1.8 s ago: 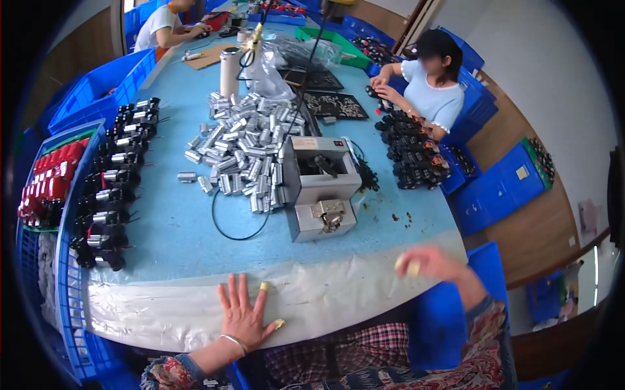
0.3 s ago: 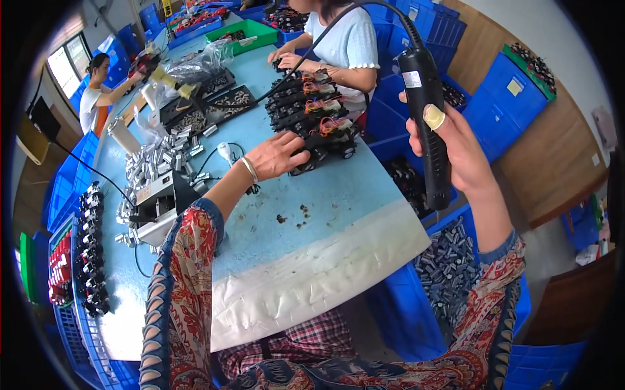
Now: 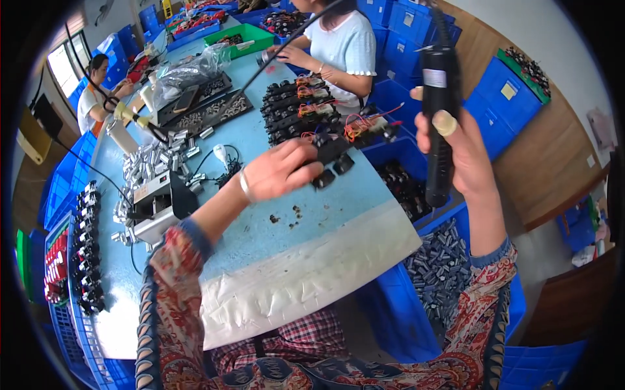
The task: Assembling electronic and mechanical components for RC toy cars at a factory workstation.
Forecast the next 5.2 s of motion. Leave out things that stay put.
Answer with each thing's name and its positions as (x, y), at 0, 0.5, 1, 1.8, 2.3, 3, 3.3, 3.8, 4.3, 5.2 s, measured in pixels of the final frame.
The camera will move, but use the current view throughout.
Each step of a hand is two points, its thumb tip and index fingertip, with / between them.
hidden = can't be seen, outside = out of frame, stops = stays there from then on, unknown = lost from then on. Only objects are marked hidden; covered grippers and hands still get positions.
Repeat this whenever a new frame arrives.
black electric screwdriver: (440, 122) (106, 228) (105, 237) (106, 235) (129, 247) (163, 326) (166, 318) (164, 323) (171, 324) (144, 298)
black toy truck chassis: (340, 148) (193, 361) (210, 358) stops
left hand: (304, 183)/(313, 170) (202, 330)/(203, 314) (237, 336)/(233, 318) (241, 339)/(232, 316) unknown
right hand: (444, 109)/(416, 93) (134, 187)/(135, 170) (120, 211)/(123, 196) (114, 204)/(120, 188) (130, 205)/(137, 200) (167, 331)/(171, 303) (163, 315)/(170, 293) (163, 325)/(171, 297) (173, 340)/(178, 313) (144, 267)/(149, 257)

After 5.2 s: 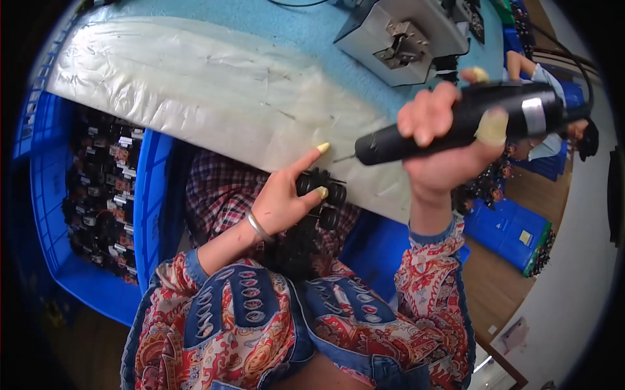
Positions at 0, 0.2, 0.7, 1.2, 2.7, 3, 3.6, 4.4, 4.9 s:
black electric screwdriver: (457, 122) (419, 146) (403, 148) (489, 142) hidden hidden (431, 128) stops
black toy truck chassis: (309, 220) (308, 219) (303, 219) (120, 90) hidden hidden hidden (122, 30) (122, 30)
black toy truck chassis: hidden hidden hidden hidden hidden hidden (340, 272) (531, 115) (479, 81)
left hand: (320, 193)/(322, 152) (319, 194)/(318, 149) (318, 190)/(316, 143) (125, 119)/(113, 63) (411, 225)/(414, 215) (394, 224)/(407, 228) (406, 234)/(424, 242) (290, 168)/(310, 151) (372, 171)/(395, 164)
right hand: (497, 110)/(455, 69) (433, 151)/(403, 102) (354, 161)/(363, 117) (513, 134)/(503, 117) (432, 109)/(433, 104) (378, 135)/(376, 130) (349, 281)/(344, 273) (545, 125)/(536, 122) (497, 100)/(496, 103)

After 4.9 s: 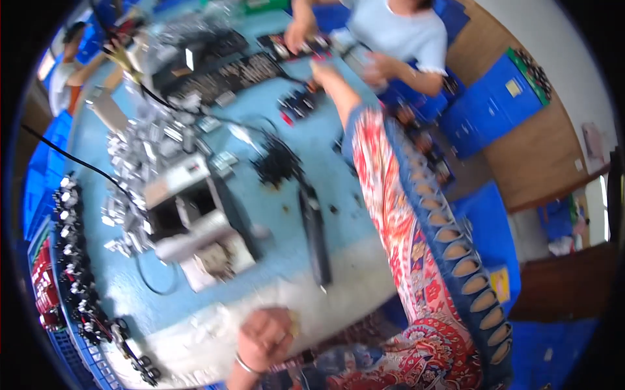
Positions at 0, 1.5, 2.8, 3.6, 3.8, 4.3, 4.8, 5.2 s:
black toy truck chassis: hidden (419, 229) (278, 368) (258, 375) (252, 371) (249, 372) (246, 368) (243, 369)
left hand: (294, 331)/(297, 319) (396, 189)/(406, 176) (247, 343)/(235, 331) (235, 342)/(223, 325) (221, 342)/(209, 325) (222, 349)/(212, 332) (219, 347)/(209, 331) (216, 355)/(205, 339)
right hand: (342, 72)/(346, 74) (422, 222)/(414, 212) (309, 218)/(324, 202) (375, 276)/(382, 270) (387, 366)/(390, 361) (380, 384)/(378, 383) (385, 381)/(383, 378) outside

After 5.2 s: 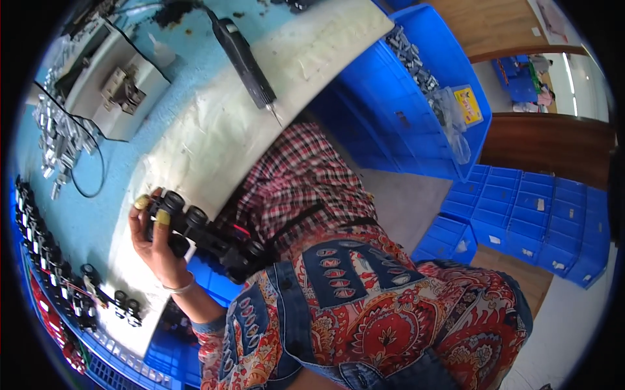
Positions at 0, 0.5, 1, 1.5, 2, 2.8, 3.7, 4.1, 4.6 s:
black electric screwdriver: (244, 63) (244, 63) (244, 63) (244, 63) (261, 40) (54, 69) (150, 197) (152, 189) (62, 59)
black toy truck chassis: (207, 237) (225, 239) (229, 225) (230, 213) (274, 207) (275, 198) (274, 197) (271, 196) (274, 200)
left hand: (162, 220)/(146, 204) (189, 220)/(171, 205) (200, 206)/(181, 187) (197, 194)/(178, 183) (250, 187)/(228, 175) (259, 181)/(218, 164) (257, 178)/(219, 160) (255, 176)/(216, 159) (260, 180)/(220, 162)
right hand: (387, 318)/(383, 319) (392, 230)/(388, 234) (350, 214)/(348, 216) (377, 158)/(380, 163) (253, 17)/(244, 23) unknown

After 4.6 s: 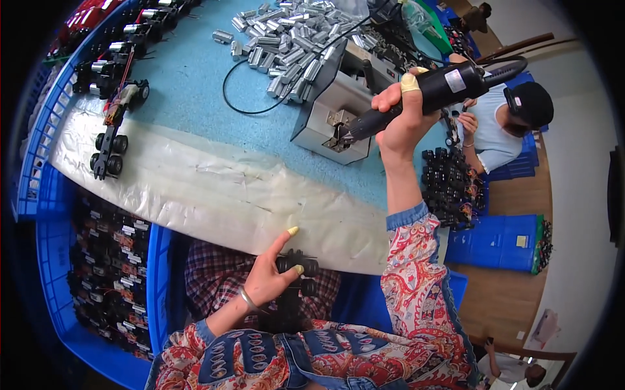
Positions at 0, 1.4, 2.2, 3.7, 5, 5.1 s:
black electric screwdriver: (415, 99) (342, 254) (464, 305) (433, 106) (378, 241) (376, 237)
black toy truck chassis: (291, 291) (288, 289) (152, 139) stops
black toy truck chassis: hidden hidden (470, 214) (285, 287) (299, 293) (298, 291)
left hand: (299, 272)/(294, 232) (295, 264)/(288, 226) (292, 189)/(319, 177) (278, 237)/(275, 215) (305, 267)/(304, 241) (306, 265)/(305, 240)
right hand: (411, 78)/(415, 70) (327, 249)/(338, 215) (443, 301)/(449, 288) (420, 86)/(421, 79) (339, 242)/(351, 220) (338, 239)/(352, 220)

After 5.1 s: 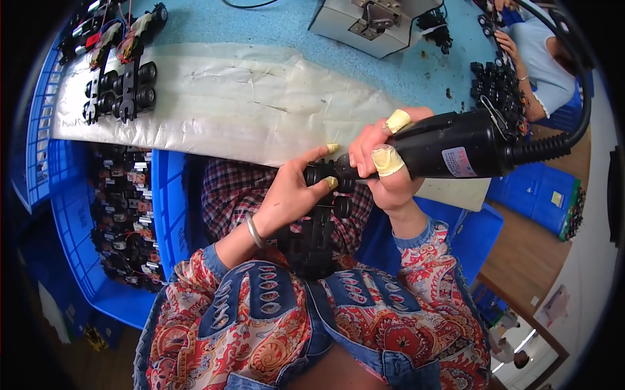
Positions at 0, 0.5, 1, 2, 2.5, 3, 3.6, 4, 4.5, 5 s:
black electric screwdriver: (430, 148) (515, 10) (456, 53) (422, 139) (420, 141) (488, 154) (496, 243) (496, 232) (493, 192) (549, 193)
black toy truck chassis: (320, 216) (321, 216) (320, 220) (319, 218) (323, 221) (307, 217) (184, 64) (191, 57) stops
black toy truck chassis: hidden hidden hidden hidden hidden hidden (514, 150) (518, 159) (515, 116) (502, 178)
left hand: (333, 182)/(333, 151) (329, 185)/(333, 153) (333, 179)/(333, 145) (333, 183)/(331, 151) (331, 185)/(329, 156) (310, 171)/(308, 138) (188, 135)/(210, 99) (478, 130)/(489, 144) (486, 86)/(496, 97) (449, 153)/(502, 79)
right hand: (372, 149)/(392, 123) outside (463, 17)/(445, 2) (391, 138)/(395, 92) (344, 158)/(359, 112) (534, 142)/(522, 143) (491, 236)/(498, 220) (488, 228)/(494, 213) (484, 192)/(487, 179) (545, 191)/(549, 171)

